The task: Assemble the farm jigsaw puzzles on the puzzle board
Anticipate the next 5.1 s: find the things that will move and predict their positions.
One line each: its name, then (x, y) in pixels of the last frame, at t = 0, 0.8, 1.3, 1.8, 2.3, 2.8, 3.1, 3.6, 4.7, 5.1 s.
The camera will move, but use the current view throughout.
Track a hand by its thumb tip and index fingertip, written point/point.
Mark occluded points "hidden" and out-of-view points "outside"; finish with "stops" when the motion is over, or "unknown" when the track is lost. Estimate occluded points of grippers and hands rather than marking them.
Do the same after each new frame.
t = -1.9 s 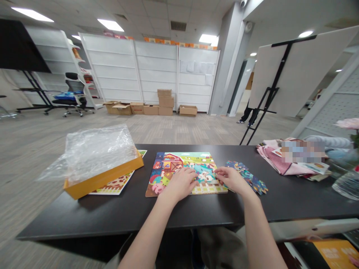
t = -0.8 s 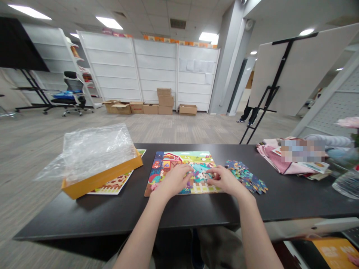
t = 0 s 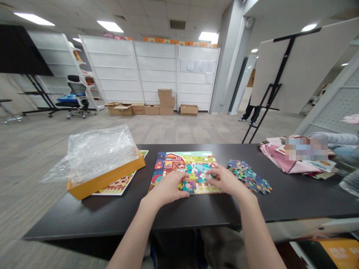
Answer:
teal rabbit jigsaw section: (201, 173) (201, 173) (201, 174) (203, 174) (202, 174) (202, 174) (202, 174) (203, 174) (203, 181) (204, 181)
purple and teal jigsaw piece: (187, 185) (192, 177) (194, 178) (194, 178) (194, 177) (194, 177) (192, 175) (194, 175) (193, 182) (195, 183)
left hand: (188, 194)/(189, 179) (192, 183)/(192, 173) (198, 182)/(195, 176) (197, 181)/(195, 175) (196, 181)/(194, 177) (196, 182)/(192, 178) (192, 182)/(190, 173) (199, 184)/(195, 166) (198, 196)/(198, 172) (199, 195)/(200, 173)
right hand: (209, 180)/(206, 175) (209, 181)/(206, 175) (209, 181)/(205, 175) (209, 181)/(207, 175) (209, 180)/(206, 175) (209, 181)/(206, 174) (210, 179)/(208, 174) (212, 179)/(210, 175) (240, 176)/(238, 175) (232, 189)/(230, 185)

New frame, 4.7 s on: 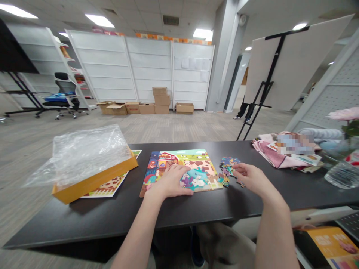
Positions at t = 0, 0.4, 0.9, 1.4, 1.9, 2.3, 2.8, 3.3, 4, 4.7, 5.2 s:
teal rabbit jigsaw section: (197, 179) (198, 179) (198, 179) (195, 179) (193, 179) (191, 179) (189, 179) (191, 179) (194, 179) stops
orange and teal jigsaw piece: (224, 179) (224, 179) (224, 177) (217, 180) (207, 176) (184, 176) (166, 185) (168, 183) stops
left hand: (192, 194)/(192, 170) (192, 193)/(193, 171) (195, 193)/(195, 172) (191, 194)/(191, 171) (185, 172)/(185, 163) (180, 178)/(183, 170) (162, 188)/(164, 183) (168, 190)/(170, 183) (174, 193)/(175, 185) stops
right hand: (233, 173)/(230, 172) (225, 186)/(223, 181) (227, 185)/(223, 175) (220, 187)/(215, 177) (204, 183)/(199, 175) (186, 184)/(182, 176) (196, 182)/(196, 179) (198, 182)/(198, 180) (202, 181)/(202, 179) (207, 180)/(207, 178) (209, 175)/(212, 175)

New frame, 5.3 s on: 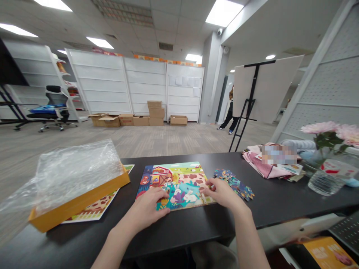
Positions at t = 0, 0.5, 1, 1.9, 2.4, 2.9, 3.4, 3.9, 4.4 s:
blue and orange jigsaw piece: hidden hidden hidden (226, 175) (226, 175) (229, 172) (190, 178) (187, 181) (193, 171)
left hand: (167, 210)/(169, 201) (168, 209)/(170, 201) (168, 211)/(169, 200) (167, 210)/(170, 201) (168, 211)/(170, 202) (173, 203)/(172, 198) (188, 185)/(184, 174) (184, 183)/(186, 178) (159, 183)/(161, 180)
right hand: (203, 189)/(206, 188) (202, 191)/(202, 191) (225, 178)/(223, 180) (222, 176)/(223, 173) (222, 178)/(223, 173) (224, 176)/(228, 170) (196, 188)/(196, 177) (189, 184)/(188, 178) (195, 175)/(195, 169)

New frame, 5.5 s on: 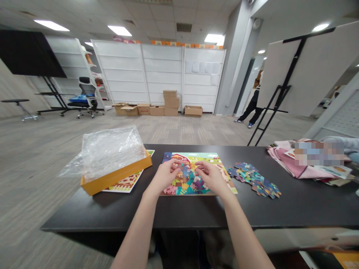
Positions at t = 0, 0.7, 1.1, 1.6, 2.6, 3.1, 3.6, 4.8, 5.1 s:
blue and orange jigsaw piece: (191, 174) (187, 175) (185, 163) (189, 163) (192, 164) hidden hidden hidden hidden
dark blue jigsaw piece: hidden hidden hidden (253, 173) (258, 173) (217, 174) (212, 167) (200, 173) (203, 177)
left hand: (181, 170)/(183, 166) (179, 175)/(182, 171) (179, 164)/(181, 161) (184, 162)/(186, 160) (195, 162)/(195, 160) (215, 177)/(217, 170) (210, 171)/(208, 162) (201, 177)/(195, 168) (206, 187)/(204, 170)
right hand: (196, 170)/(193, 167) (202, 172)/(200, 171) (212, 171)/(209, 170) (253, 170)/(252, 170) (258, 176)/(255, 170) (222, 177)/(220, 167) (217, 165)/(215, 168) (205, 173)/(205, 168) (205, 170)/(206, 167)

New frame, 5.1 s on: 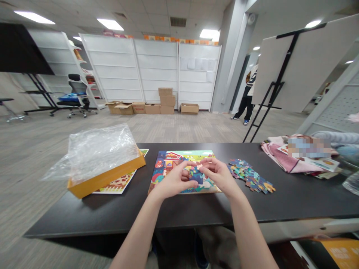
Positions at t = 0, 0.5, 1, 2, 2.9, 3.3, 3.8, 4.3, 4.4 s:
dark blue jigsaw piece: (196, 175) (193, 174) (194, 173) (195, 168) (195, 168) (186, 168) (193, 168) (196, 173) (194, 172)
left hand: (200, 185)/(198, 168) (193, 169)/(189, 164) (194, 169)/(194, 169) (193, 177)/(194, 164) (191, 176)/(192, 162) (185, 174)/(187, 161) (188, 175)/(192, 163) (195, 181)/(196, 166) (194, 181)/(194, 165)
right hand: (199, 168)/(200, 165) (197, 185)/(193, 171) (198, 177)/(196, 172) (200, 170)/(200, 166) (199, 171)/(199, 167) (238, 154)/(228, 152) (208, 164)/(207, 162) (199, 169)/(201, 159) (211, 163)/(223, 153)

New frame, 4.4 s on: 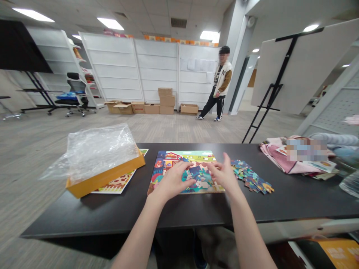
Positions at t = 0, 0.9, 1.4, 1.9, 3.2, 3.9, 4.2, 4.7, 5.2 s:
dark blue jigsaw piece: (194, 173) (193, 171) (200, 177) (199, 176) (201, 173) (234, 180) (234, 184) (234, 185) (235, 187)
left hand: (194, 181)/(194, 166) (191, 178)/(193, 164) (202, 185)/(203, 170) (200, 183)/(200, 170) (199, 180)/(202, 168) (196, 185)/(196, 177) (199, 193)/(198, 175) (198, 193)/(198, 177) (197, 192)/(198, 181)
right hand: (211, 163)/(223, 154) (207, 170)/(205, 167) (204, 176)/(202, 171) unknown

